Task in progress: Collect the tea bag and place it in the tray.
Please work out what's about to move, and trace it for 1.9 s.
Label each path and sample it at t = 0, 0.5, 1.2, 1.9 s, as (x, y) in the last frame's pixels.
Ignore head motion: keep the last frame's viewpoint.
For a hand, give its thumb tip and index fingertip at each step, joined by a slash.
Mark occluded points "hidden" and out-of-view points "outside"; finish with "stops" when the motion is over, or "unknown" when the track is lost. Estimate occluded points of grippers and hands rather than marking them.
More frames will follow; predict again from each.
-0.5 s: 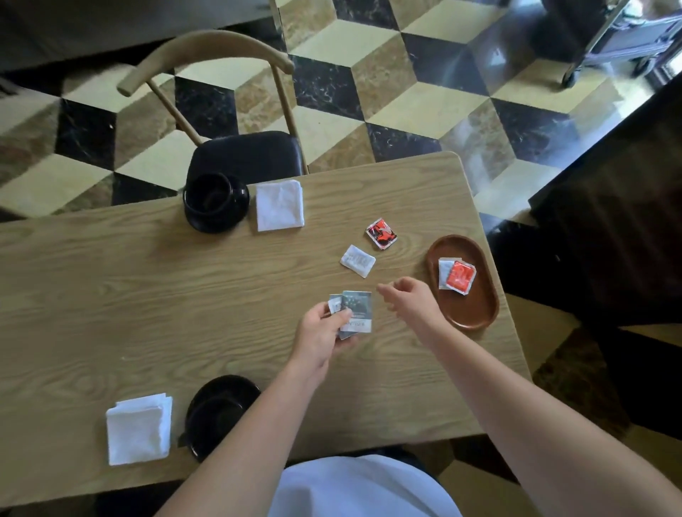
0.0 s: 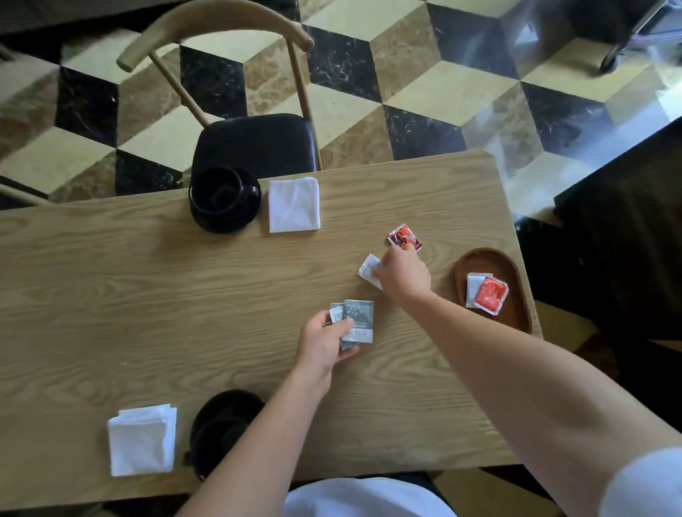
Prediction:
green and white tea bag bunch: (354, 321) (356, 310) (367, 304) (479, 319)
white tea bag packet: (372, 271) (398, 242) (400, 246) (506, 322)
left hand: (350, 322)/(351, 315) (353, 311)/(353, 304) (362, 306)/(362, 299) (484, 326)/(480, 315)
right hand: (382, 267)/(389, 270) (402, 244)/(411, 246) (399, 246)/(415, 238) (500, 322)/(500, 315)

